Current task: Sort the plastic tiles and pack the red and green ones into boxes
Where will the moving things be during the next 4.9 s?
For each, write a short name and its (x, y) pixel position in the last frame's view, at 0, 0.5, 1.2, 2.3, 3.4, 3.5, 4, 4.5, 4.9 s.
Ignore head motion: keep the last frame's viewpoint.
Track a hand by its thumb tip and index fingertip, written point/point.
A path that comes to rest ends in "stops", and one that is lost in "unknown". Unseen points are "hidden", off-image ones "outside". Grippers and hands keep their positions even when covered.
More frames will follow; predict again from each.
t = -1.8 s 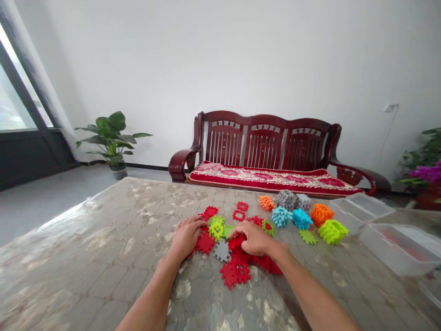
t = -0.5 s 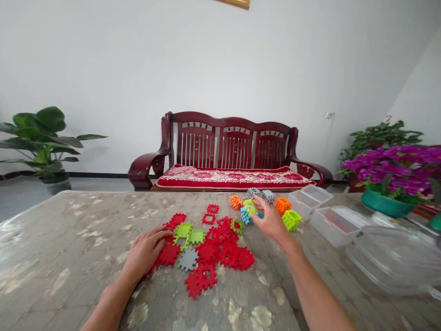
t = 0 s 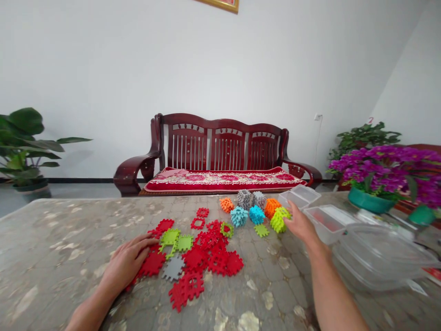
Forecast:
solid green square tile: (170, 237) (170, 237) (167, 239) (212, 235) (261, 227) (261, 228) (259, 233) stops
green tile with round hole: (227, 230) (227, 230) (227, 230) (227, 230) (227, 230) (227, 230) (227, 230) (228, 231) (236, 240)
right hand: (286, 218)/(287, 200) (260, 215)/(253, 205) (173, 245)/(171, 230) (212, 242)/(215, 223) (261, 232)/(266, 218) (262, 232)/(266, 219) (255, 235)/(255, 222) (232, 237)/(230, 237) (243, 236)/(240, 238)

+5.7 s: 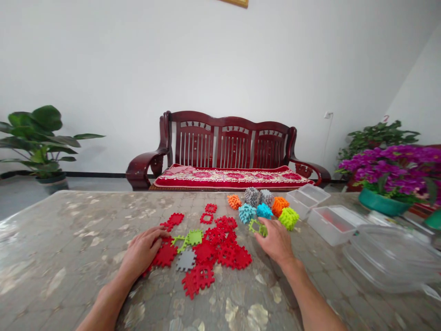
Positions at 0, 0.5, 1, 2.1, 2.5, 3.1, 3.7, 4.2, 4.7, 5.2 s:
green tile with round hole: (257, 227) (267, 229) (267, 228) (265, 229) (265, 229) hidden hidden hidden hidden hidden
solid green square tile: (195, 237) (195, 237) (195, 237) (201, 230) (227, 239) (247, 224) (266, 226) stops
green square frame tile: (181, 243) (181, 243) (181, 243) (181, 243) (181, 243) (181, 243) (181, 243) (181, 243) (182, 243) (189, 239)
left hand: (160, 239)/(169, 237) (160, 239)/(169, 237) (160, 239)/(169, 237) (164, 241)/(174, 238) (164, 240)/(173, 238) (164, 240)/(173, 238) (164, 240)/(173, 238) (171, 240)/(175, 236) (172, 244)/(176, 237) (173, 243)/(176, 238)
right hand: (258, 232)/(258, 220) (267, 230)/(274, 223) (266, 233)/(272, 220) (207, 226)/(198, 225) (236, 245)/(226, 231) (248, 231)/(251, 218) (264, 227)/(266, 218) (195, 241)/(188, 232) (191, 234)/(185, 229) (201, 233)/(188, 224)

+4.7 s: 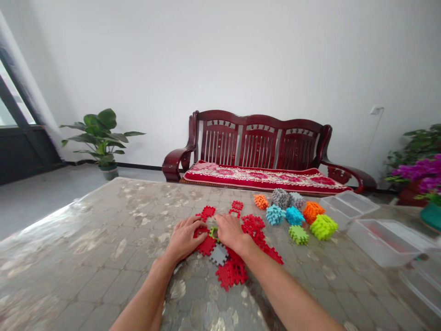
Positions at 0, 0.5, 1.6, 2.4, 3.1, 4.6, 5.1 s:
green square frame tile: (214, 234) (220, 231) (220, 234) (267, 218) (298, 230) (301, 230) hidden
gray square tile: (219, 254) (219, 254) (219, 254) (219, 254) (219, 254) (246, 225) (284, 186)
right hand: (220, 227)/(214, 222) (229, 227)/(218, 217) (234, 229)/(228, 222) (265, 221)/(266, 211) (295, 228)/(300, 222) (248, 235)/(243, 213) (288, 194)/(279, 179)

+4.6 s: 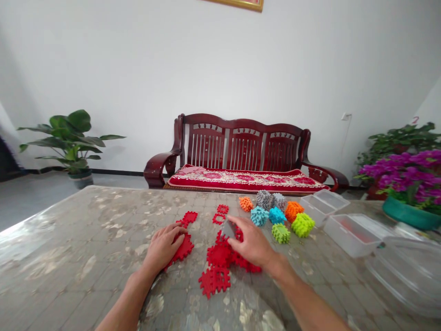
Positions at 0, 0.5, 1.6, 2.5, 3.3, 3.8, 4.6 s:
gray square tile: (229, 229) (266, 189) hidden hidden hidden hidden hidden
pile of red tiles: (222, 257) (222, 257) (222, 257) (216, 255) (214, 259) (212, 260) (209, 255)
left hand: (181, 236)/(187, 234) (180, 236)/(186, 234) (182, 237)/(187, 236) (227, 214)/(227, 206) (204, 221)/(205, 214) (207, 227)/(210, 219) (184, 237)/(192, 235)
right hand: (231, 239)/(226, 217) (271, 195)/(262, 181) (233, 230)/(230, 218) (243, 236)/(238, 228) (261, 232)/(267, 222) (255, 228)/(272, 214) (257, 222)/(273, 209)

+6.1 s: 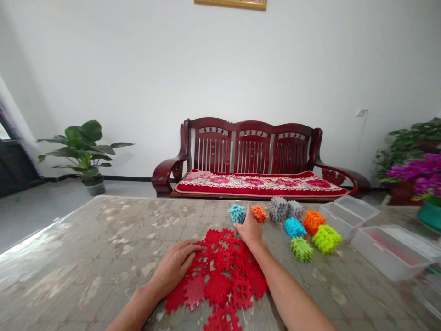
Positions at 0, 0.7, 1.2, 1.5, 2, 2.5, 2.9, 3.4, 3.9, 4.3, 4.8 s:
stack of green tiles: (301, 249) (302, 248) (282, 245) (266, 229) (254, 228) (270, 228) stops
pile of red tiles: (220, 276) (220, 276) (220, 276) (220, 276) (220, 276) (220, 276) (226, 278) (234, 276) (236, 266) (232, 267) (232, 267)
solid red tile: hidden hidden hidden hidden hidden hidden hidden hidden (277, 276) (277, 278) (285, 248)
left hand: (194, 254)/(203, 251) (196, 253)/(202, 248) (196, 253)/(202, 248) (196, 253)/(202, 248) (197, 253)/(203, 242) (200, 259)/(205, 240) (208, 261)/(212, 242) (218, 297)/(218, 253) (230, 305)/(230, 262) (191, 247)/(188, 236) (191, 250)/(190, 239)
right hand: (238, 223)/(248, 205) (298, 254)/(317, 239) (283, 251)/(292, 234) (266, 236)/(273, 221) (255, 235)/(262, 219) (270, 235)/(279, 219) (262, 251)/(258, 238) (266, 247)/(257, 241) (272, 255)/(264, 243) (284, 290)/(268, 269) (292, 248)/(287, 245)

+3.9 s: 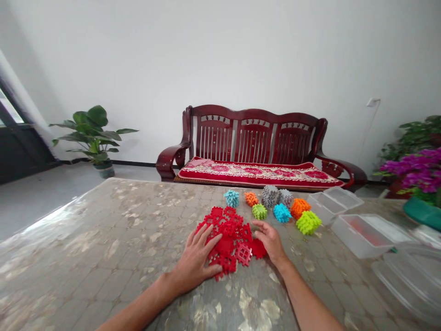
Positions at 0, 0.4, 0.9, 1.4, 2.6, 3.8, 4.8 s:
solid red tile: (258, 247) (257, 249) (269, 227) (272, 225) stops
red triangular tile: hidden hidden (253, 232) (253, 232) (250, 230) (267, 224) (272, 223)
left hand: (219, 266)/(221, 236) (189, 224)/(187, 215) (189, 226)/(189, 217) stops
right hand: (257, 232)/(252, 223) (263, 259)/(253, 243) (275, 228)/(272, 226) (273, 231)/(270, 221) (254, 236)/(249, 228) (276, 229)/(270, 223) (248, 234)/(246, 227)

